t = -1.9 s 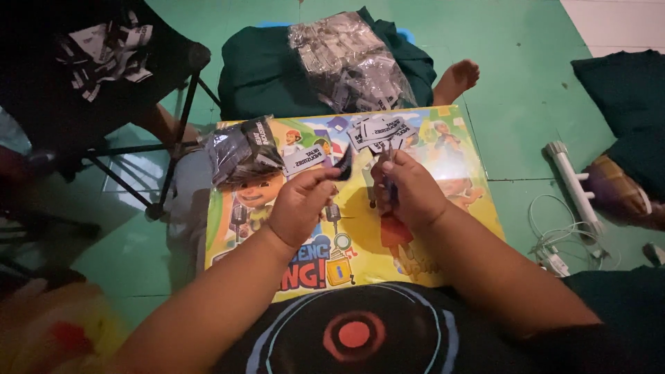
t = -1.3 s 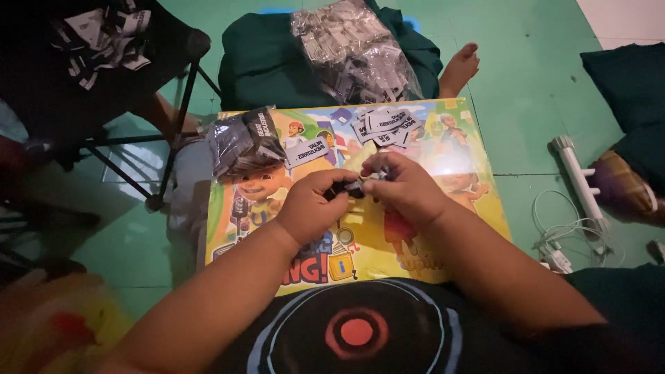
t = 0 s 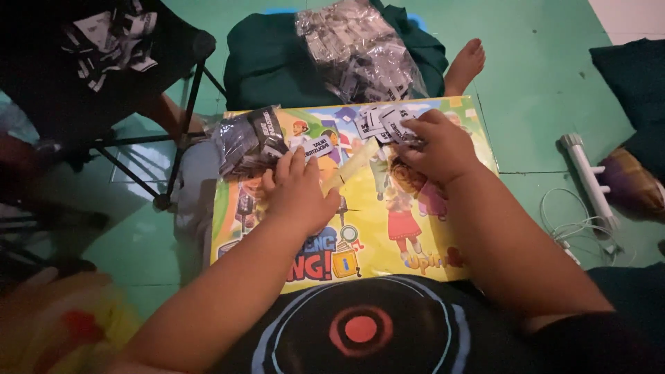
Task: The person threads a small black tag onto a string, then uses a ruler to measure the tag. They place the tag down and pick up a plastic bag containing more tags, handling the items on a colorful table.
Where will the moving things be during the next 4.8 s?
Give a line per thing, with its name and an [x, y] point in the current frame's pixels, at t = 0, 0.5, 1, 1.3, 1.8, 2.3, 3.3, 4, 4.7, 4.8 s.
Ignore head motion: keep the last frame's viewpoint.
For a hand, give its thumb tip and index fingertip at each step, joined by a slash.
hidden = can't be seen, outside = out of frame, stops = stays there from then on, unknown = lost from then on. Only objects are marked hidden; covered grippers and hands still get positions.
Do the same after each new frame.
metal ruler: [351, 166] [351, 166] [354, 188] [359, 182] [366, 189] [370, 192] [394, 136] [427, 127] [454, 136] [457, 134]
small thread snips: hidden [370, 197] [394, 204] stops
black and white fabric tag: [315, 149] [323, 148] [322, 148] [329, 160] [334, 170] [346, 177] [350, 182] [353, 176] [319, 173] [318, 173]
left hand: [336, 190]/[313, 161] [311, 175]/[312, 141] [330, 190]/[314, 156] [327, 184]/[318, 157] [321, 176]/[317, 171] [335, 186]/[340, 166] [350, 190]/[342, 178] [347, 184]/[342, 173] [314, 179]/[318, 152] [309, 169]/[315, 154]
right hand: [402, 150]/[402, 121] [367, 204]/[357, 175] [369, 174]/[373, 162] [390, 189]/[383, 167] [402, 185]/[394, 164] [385, 195]/[375, 181] [402, 138]/[400, 125] [429, 130]/[413, 124] [400, 143]/[390, 136] [403, 141]/[393, 133]

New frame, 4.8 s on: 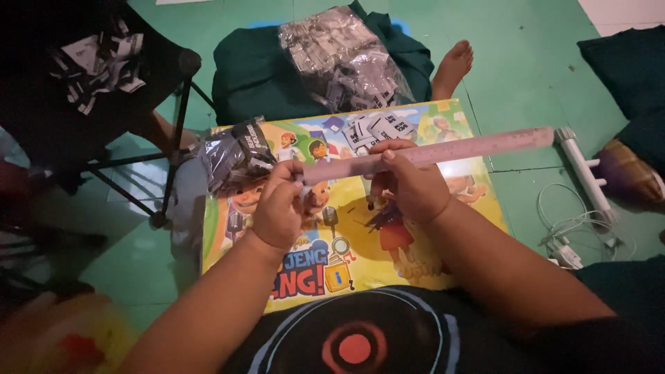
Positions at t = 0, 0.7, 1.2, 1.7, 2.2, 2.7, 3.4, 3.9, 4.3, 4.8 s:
metal ruler: [428, 155] [430, 155] [454, 159] [451, 164] [451, 162] [441, 160] [439, 158] [441, 158] [444, 159] [434, 161]
black and white fabric tag: [306, 190] [336, 208] [330, 196] [341, 204] stops
left hand: [297, 186]/[303, 170] [334, 198]/[322, 157] [322, 180]/[327, 169] [336, 194]/[337, 179] [327, 189]/[334, 178] stops
right hand: [389, 153]/[378, 146] [357, 191]/[352, 175] [363, 172]/[360, 164] [355, 196]/[352, 179] [359, 182]/[354, 186] [355, 181]/[353, 181] [357, 181]/[355, 183] [357, 181]/[356, 182] [359, 181]/[356, 182] [363, 181]/[359, 182]

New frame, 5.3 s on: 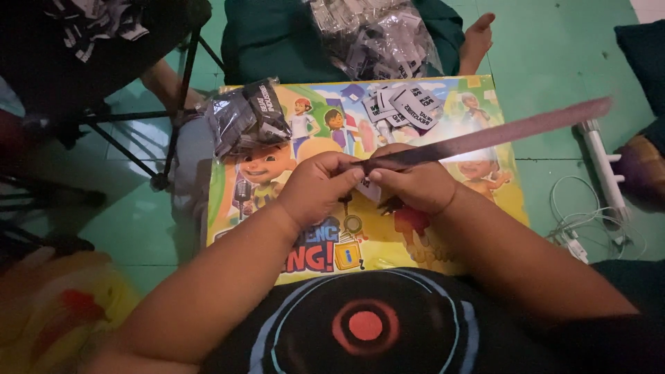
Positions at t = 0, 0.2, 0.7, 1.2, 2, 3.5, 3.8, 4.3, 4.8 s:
metal ruler: [482, 138] [465, 147] [461, 140] [458, 133] [455, 132] [450, 131] [448, 130] stops
black and white fabric tag: [368, 186] [367, 175] [364, 160] [363, 154] [364, 150] stops
left hand: [358, 175]/[364, 164] [348, 161]/[350, 154] [345, 154]/[336, 148] [342, 150]/[336, 148] stops
right hand: [369, 176]/[368, 165] [384, 160]/[368, 153] [389, 152]/[377, 146] [387, 149]/[383, 148] [385, 147]/[381, 148] [396, 148]/[387, 142] [396, 147]/[391, 133] [397, 141]/[393, 133] [400, 142]/[397, 140]

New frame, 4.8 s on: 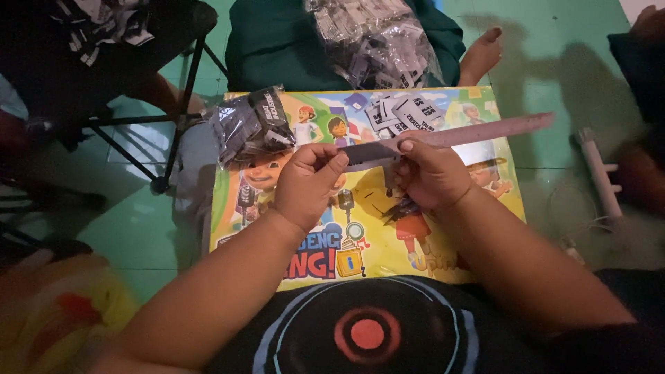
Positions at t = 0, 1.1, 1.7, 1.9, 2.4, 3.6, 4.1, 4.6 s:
black and white fabric tag: [368, 155] [370, 154] [370, 155] [370, 154] [370, 155] [363, 190] [343, 175] [347, 171]
left hand: [343, 155]/[339, 152] [342, 155]/[342, 151] [342, 156]/[342, 152] [341, 157]/[341, 152] [342, 155]/[341, 153] [357, 175]/[365, 171] [328, 161]/[331, 151] [341, 158]/[344, 151]
right hand: [402, 150]/[399, 148] [400, 149]/[396, 142] [403, 151]/[401, 144] [402, 150]/[400, 143] [401, 150]/[399, 143] [385, 175]/[379, 167] [389, 158]/[380, 154] [402, 148]/[392, 143]

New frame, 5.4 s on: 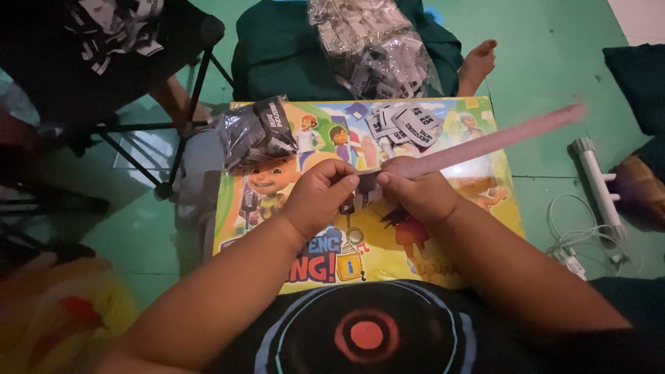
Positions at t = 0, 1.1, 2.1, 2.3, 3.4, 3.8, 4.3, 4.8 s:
metal ruler: [468, 149] [472, 154] [473, 161] [472, 161] [475, 163] [473, 163] [482, 156] [458, 151]
black and white fabric tag: [364, 186] [364, 182] [364, 183] [366, 183] [364, 186] [364, 187] [369, 197] [368, 171]
left hand: [355, 178]/[357, 176] [350, 175]/[354, 169] [350, 174]/[352, 165] [351, 176]/[352, 164] [349, 176]/[352, 165] [349, 176]/[354, 165] [358, 184]/[363, 175] [351, 171]/[346, 164]
right hand: [375, 175]/[376, 180] [384, 179]/[382, 178] [384, 177]/[387, 199] [384, 175]/[386, 192] [381, 174]/[385, 191] [375, 175]/[380, 189] [378, 186]/[370, 182] [381, 173]/[379, 168]

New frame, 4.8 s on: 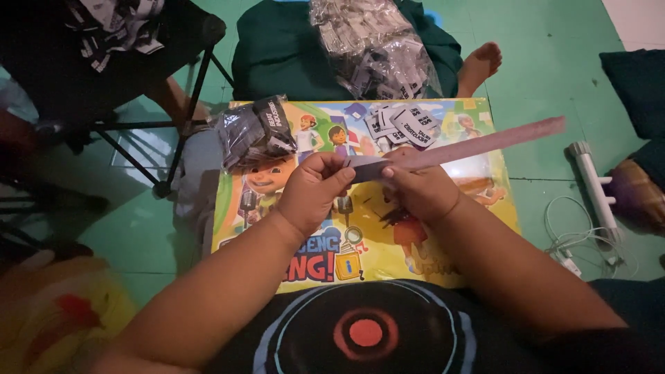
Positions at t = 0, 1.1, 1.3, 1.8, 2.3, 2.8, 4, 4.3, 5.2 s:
left hand: [351, 169]/[345, 162] [357, 170]/[351, 169] [357, 170]/[351, 170] [353, 170]/[351, 169] [353, 171]/[349, 159] [349, 171]/[348, 164] [342, 163]/[342, 158] stops
right hand: [380, 172]/[379, 167] [390, 165]/[386, 154] [391, 165]/[389, 154] [395, 163]/[384, 155] [395, 161]/[394, 153] [392, 162]/[394, 153] [401, 162]/[394, 153] [405, 160]/[395, 155] [394, 157]/[389, 157]

